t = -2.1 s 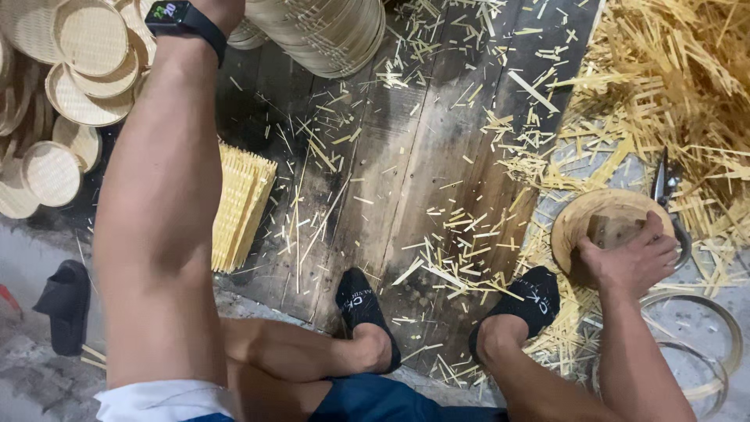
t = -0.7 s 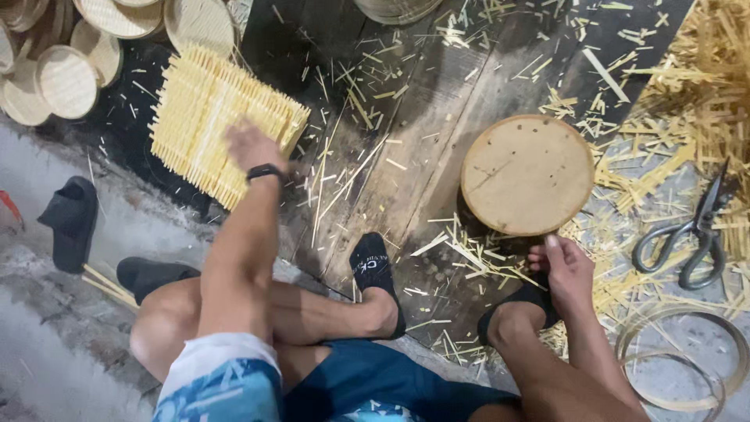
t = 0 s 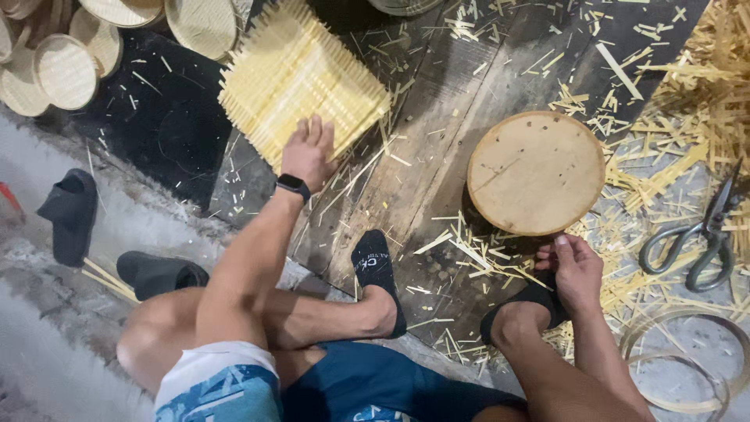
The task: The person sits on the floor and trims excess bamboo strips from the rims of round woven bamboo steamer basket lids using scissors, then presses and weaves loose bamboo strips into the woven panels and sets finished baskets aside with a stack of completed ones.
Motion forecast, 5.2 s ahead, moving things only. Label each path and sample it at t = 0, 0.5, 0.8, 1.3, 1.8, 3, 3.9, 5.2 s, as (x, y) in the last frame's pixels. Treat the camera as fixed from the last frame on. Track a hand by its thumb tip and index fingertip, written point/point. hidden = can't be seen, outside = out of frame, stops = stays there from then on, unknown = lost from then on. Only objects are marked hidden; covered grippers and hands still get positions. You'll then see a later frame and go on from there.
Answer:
stack of square woven bamboo mats: (305, 84) (301, 109) (293, 119) stops
woven bamboo mat: (302, 80) (299, 100) (321, 99) (512, 182) (489, 178) (521, 187) stops
thin bamboo hoop: hidden hidden hidden hidden hidden (665, 269) (591, 281) (536, 241)
left hand: (333, 157)/(324, 117) (322, 154)/(310, 124) (334, 147)/(341, 136) (457, 184)/(440, 158) (440, 176)/(434, 169) (575, 177)/(589, 186) (522, 185)/(535, 208) (502, 132)/(493, 166)
right hand: (560, 238)/(551, 238) (553, 239)/(543, 239) (572, 237)/(558, 236) (561, 219)/(568, 211) (586, 251)/(600, 245) outside (710, 231)/(713, 221) (692, 219)/(657, 240)

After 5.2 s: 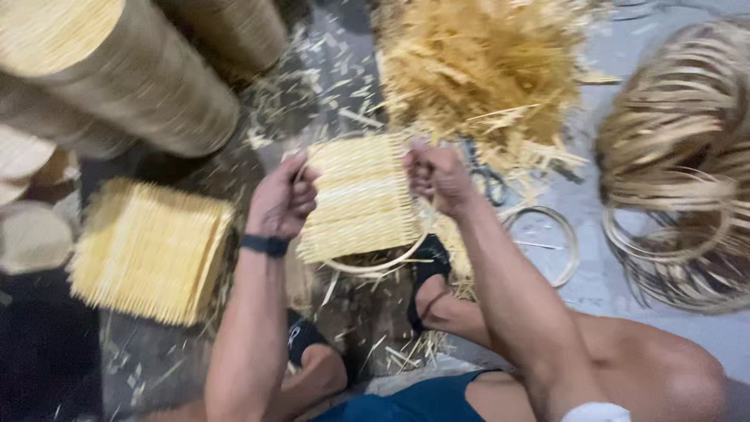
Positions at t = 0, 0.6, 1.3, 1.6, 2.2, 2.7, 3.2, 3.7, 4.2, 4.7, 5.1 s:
thin bamboo hoop: (363, 206) (357, 205) (354, 208) (353, 201) (352, 196) (356, 197) (355, 199) (363, 199) (367, 201) (359, 211) (356, 202)
left hand: (299, 156)/(307, 178) (291, 178)/(301, 191) (306, 213)/(302, 213) (306, 207)/(302, 208) (308, 210)/(299, 203) (311, 210)/(307, 209) (310, 200)/(297, 197) (342, 162)/(340, 160) (345, 159)/(346, 155) (342, 162)/(339, 175) (320, 142)/(328, 158)
right hand: (417, 144)/(415, 164) (408, 163)/(405, 181) (398, 191)/(400, 192) (393, 184)/(398, 179) (389, 173)/(397, 173) (394, 173)/(398, 169) (391, 177)/(394, 172) (344, 261)/(338, 218) (347, 229)/(343, 208) (364, 158)/(362, 171) (492, 166)/(503, 172)

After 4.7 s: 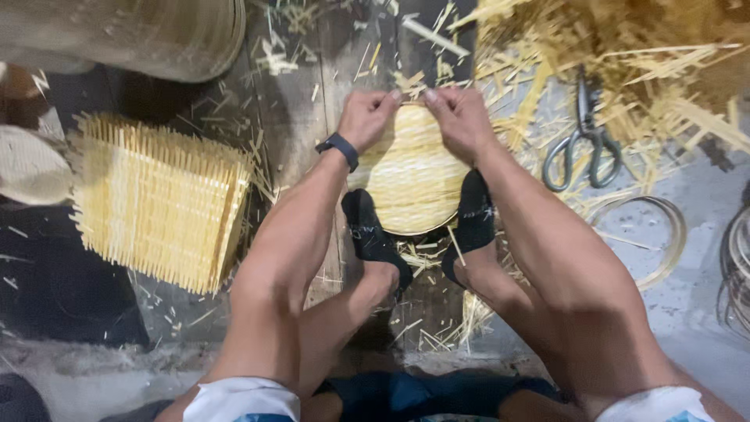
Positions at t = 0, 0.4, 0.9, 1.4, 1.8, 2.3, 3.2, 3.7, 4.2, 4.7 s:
round wooden mold with handle: hidden hidden hidden (422, 155) (414, 169) (417, 169) (423, 181) (422, 184) (434, 196) (426, 198)
woven bamboo mat: (411, 166) (411, 157) (411, 152) (419, 159) (413, 166) (421, 169) (426, 187) (425, 191) (434, 202) (427, 201)
thin bamboo hoop: (411, 168) (410, 153) (411, 149) hidden hidden hidden hidden hidden hidden hidden
large metal scissors: (584, 131) (584, 131) (584, 131) (584, 131) (570, 133) (569, 201) (497, 160) (503, 157) (481, 151) (484, 157)
left hand: (397, 93)/(389, 108) (368, 63)/(376, 82) (365, 81)/(363, 109) (407, 197)/(410, 186) (454, 185)/(395, 138) (442, 191)/(407, 131) (438, 207)/(429, 151) (448, 212)/(404, 156) (419, 214)/(445, 162) (426, 223)/(459, 175)
right hand: (431, 93)/(424, 109) (651, 170)/(658, 171) (626, 267)/(607, 269) (570, 212)/(574, 207) (549, 160)/(574, 148) (543, 208)/(566, 213) (518, 162)/(530, 157) (518, 165)/(536, 158) (503, 164)/(529, 157) (506, 155)/(523, 157)

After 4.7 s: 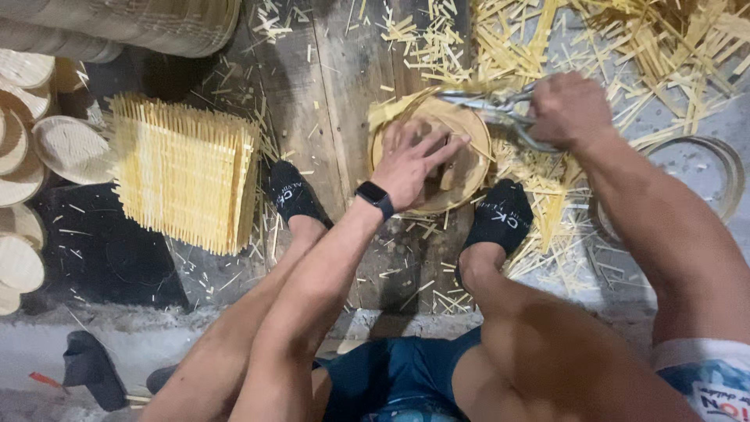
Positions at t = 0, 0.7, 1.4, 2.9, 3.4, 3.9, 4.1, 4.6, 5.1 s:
round wooden mold with handle: (432, 154) (434, 149) (428, 147) (426, 155) (427, 158) (427, 166) (434, 169) (426, 169) (429, 153)
woven bamboo mat: (430, 154) (432, 149) (427, 147) (426, 155) (426, 158) (427, 166) (434, 169) (426, 169) (429, 153)
large metal scissors: (498, 107) (491, 104) (487, 98) (497, 93) (557, 69) (599, 69) stops
left hand: (436, 182)/(464, 124) (436, 192)/(428, 114) (441, 182)/(419, 115) (442, 198)/(467, 154) (437, 205)/(464, 170) (415, 109)/(411, 106) (430, 115)/(422, 110) (378, 159)/(374, 154) (375, 165)/(381, 160)
right hand: (527, 106)/(548, 107) (526, 107)/(549, 98) (513, 109)/(547, 102) (534, 98)/(552, 89) (557, 76)/(577, 71) (482, 147)/(486, 135) (472, 145)/(481, 144) (477, 171)/(484, 171) (484, 167)/(477, 169)

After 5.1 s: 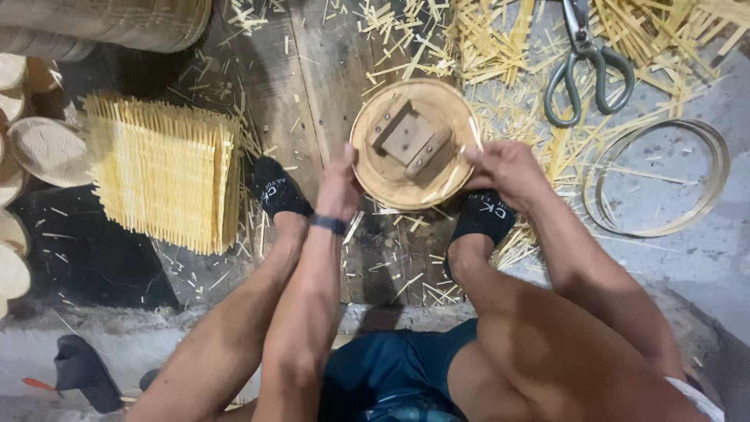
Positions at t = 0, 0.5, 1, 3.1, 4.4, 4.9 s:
round wooden mold with handle: (415, 143) (411, 128) (428, 118) (525, 75) hidden hidden
woven bamboo mat: (415, 143) (411, 128) (408, 104) hidden hidden hidden
thin bamboo hoop: (415, 143) (411, 128) (415, 113) hidden hidden hidden
woven bamboo mat: hidden hidden hidden (155, 156) (319, 117) (388, 123)
left hand: (361, 156)/(368, 151) (382, 172)/(381, 162) (368, 129)/(360, 109) unknown
right hand: (470, 155)/(464, 158) (462, 156)/(461, 162) (436, 145)/(444, 114) (548, 81)/(542, 74) (508, 91)/(471, 103) (459, 123)/(461, 116)

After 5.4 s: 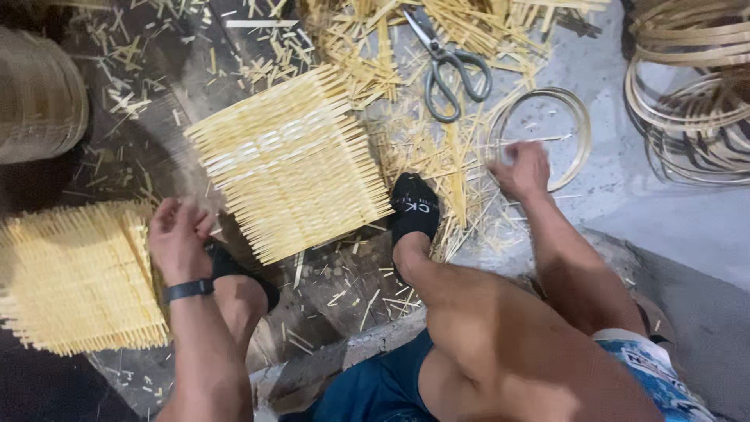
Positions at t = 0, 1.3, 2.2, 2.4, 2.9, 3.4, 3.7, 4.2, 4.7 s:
woven bamboo mat: (289, 164) (289, 164) (289, 164) (289, 164) (289, 164) (289, 164) (280, 151) (281, 144) (303, 157)
thin bamboo hoop: hidden (287, 146) (299, 148) (302, 146) (301, 143) (304, 146) (301, 150) (307, 154) (317, 158)
left hand: (194, 203)/(176, 197) (170, 143)/(196, 167) (246, 175)/(235, 170) (246, 175)/(235, 173) (250, 170)/(242, 170) (250, 174)/(242, 174) (258, 107)/(241, 93) (263, 100)/(266, 92) (271, 92)/(276, 111)
right hand: (493, 159)/(508, 151) (331, 6)/(346, 65) (349, 119)/(351, 105) (352, 116)/(353, 106) (351, 113)/(356, 105) (351, 116)/(356, 106) (309, 222)/(287, 159) (296, 175)/(280, 146) (302, 81)/(312, 97)

